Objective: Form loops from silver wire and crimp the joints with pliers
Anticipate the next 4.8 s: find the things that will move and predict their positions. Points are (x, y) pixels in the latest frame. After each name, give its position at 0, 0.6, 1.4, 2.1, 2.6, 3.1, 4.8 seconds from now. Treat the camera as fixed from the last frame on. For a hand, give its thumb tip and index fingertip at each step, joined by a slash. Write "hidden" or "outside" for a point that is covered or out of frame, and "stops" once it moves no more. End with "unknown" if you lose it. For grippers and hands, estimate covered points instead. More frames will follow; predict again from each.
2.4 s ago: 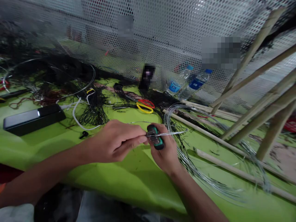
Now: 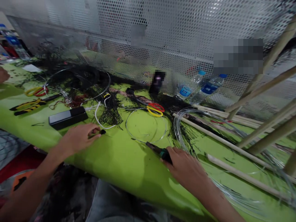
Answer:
black earbud: (102, 132) (120, 128) (121, 108) (137, 115) (145, 122) (143, 123) hidden
black earbud case: (130, 92) (130, 92) (138, 83) (163, 126) (148, 138) (147, 136) (144, 153)
left hand: (101, 133)/(100, 131) (118, 128)/(123, 127) (122, 111)/(123, 108) (136, 118)/(135, 116) (144, 123)/(144, 119) (144, 124)/(144, 121) (141, 150)/(141, 157)
right hand: (167, 159)/(168, 158) (139, 95)/(140, 95) (138, 88)/(138, 82) (162, 133)/(166, 126) (148, 146)/(144, 126) (147, 144)/(144, 123) (148, 160)/(142, 129)

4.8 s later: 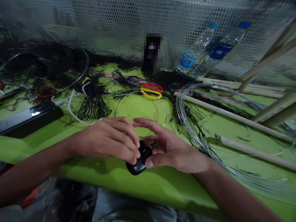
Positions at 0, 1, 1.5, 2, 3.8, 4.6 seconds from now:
black earbud case: (139, 158) (145, 178) (142, 127) (114, 68) (114, 73) (114, 73)
left hand: (134, 155)/(134, 166) (127, 208)/(134, 201) (142, 139)/(143, 120) (133, 124)/(132, 125) (133, 138)/(130, 139) (132, 142)/(128, 145)
right hand: (145, 168)/(134, 121) (156, 194)/(130, 137) (146, 133)/(142, 111) (111, 66)/(112, 62) (151, 57)/(155, 54) (140, 56)/(157, 49)

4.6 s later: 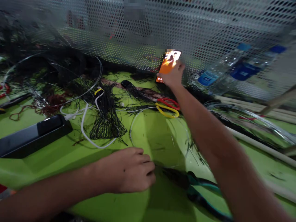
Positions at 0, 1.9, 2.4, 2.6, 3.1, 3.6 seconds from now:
small silver wire loop: (159, 139) (160, 127) (154, 120) (155, 120) (168, 125) (194, 170)
green-handled pliers: (192, 186) hidden hidden hidden (245, 166) outside
black smartphone: (168, 65) (175, 64) stops
left hand: (148, 173)/(144, 176) (129, 122)/(139, 116) (128, 103)/(138, 102) (127, 104)/(137, 102) (127, 96)/(136, 94) (147, 124)/(154, 127)

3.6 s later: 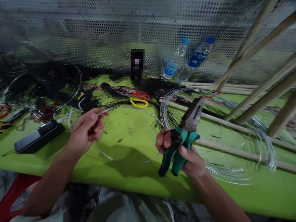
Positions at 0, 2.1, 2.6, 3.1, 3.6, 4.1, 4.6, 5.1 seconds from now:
small silver wire loop: (129, 133) (119, 128) (133, 125) (141, 135) (144, 134) (138, 119) (142, 120) (145, 122)
green-handled pliers: (184, 134) (159, 136) (179, 131) (190, 147) (187, 150) (168, 146) (160, 150) (159, 152)
left hand: (97, 113)/(107, 115) (103, 107)/(107, 107) (109, 116)/(115, 122) (141, 129)/(142, 136) (148, 130)/(141, 137) (138, 130)/(142, 126) (144, 133)/(145, 128) (146, 137)/(146, 131)
right hand: (180, 149)/(167, 146) (154, 145)/(151, 142) (166, 143)/(165, 131) (168, 154)/(168, 137) (168, 155)/(166, 142) (157, 156)/(150, 146) (154, 161)/(146, 146) (154, 163)/(147, 151)

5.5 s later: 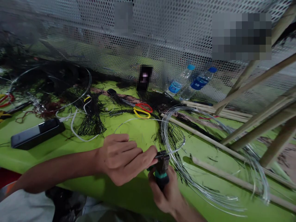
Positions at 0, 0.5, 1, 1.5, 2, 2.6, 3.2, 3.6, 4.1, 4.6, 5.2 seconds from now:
small silver wire loop: (149, 138) (140, 125) (134, 120) (134, 114) (133, 109) (146, 144) (158, 164) (160, 164) (153, 147) (147, 139) (141, 159)
green-handled pliers: (161, 170) (160, 168) (159, 163) (157, 163) (157, 155) (161, 160) (159, 163) (160, 164) (159, 165) (158, 160) (155, 171)
left hand: (150, 155)/(153, 147) (145, 149)/(143, 148) (143, 145)/(143, 138) (142, 146)/(144, 145) (142, 140)/(141, 137) (151, 157)/(150, 152) (153, 166)/(140, 174) (156, 167)/(140, 176) (150, 159)/(152, 155) (152, 149)/(147, 148) (138, 146)/(162, 165)
right hand: (151, 179)/(147, 164) (153, 181)/(148, 170) (153, 175)/(149, 165) (153, 178)/(148, 169) (152, 168)/(147, 157) (153, 164)/(153, 146) (152, 165)/(153, 148) (151, 165)/(153, 149) (153, 168)/(151, 153) (150, 168)/(149, 156) (158, 182)/(149, 173)

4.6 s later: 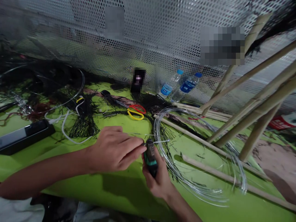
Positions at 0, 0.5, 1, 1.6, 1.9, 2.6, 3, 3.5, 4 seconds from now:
small silver wire loop: (140, 139) (134, 158) (117, 147) (117, 152) (126, 147) (142, 138) (146, 152) (150, 157) (139, 136)
green-handled pliers: (150, 159) (148, 169) (154, 152) (175, 176) (167, 173) (151, 162) (150, 169) (149, 169) (147, 172)
left hand: (144, 147)/(140, 147) (131, 145)/(153, 162) (124, 136)/(126, 134) (124, 129)/(123, 131) unknown
right hand: (144, 167)/(142, 155) (150, 180)/(142, 172) (150, 163)/(144, 154) (156, 187)/(150, 165) (151, 188)/(144, 170) (142, 174)/(138, 156) (141, 175)/(141, 151) (141, 172)/(144, 151) (138, 179)/(139, 159)

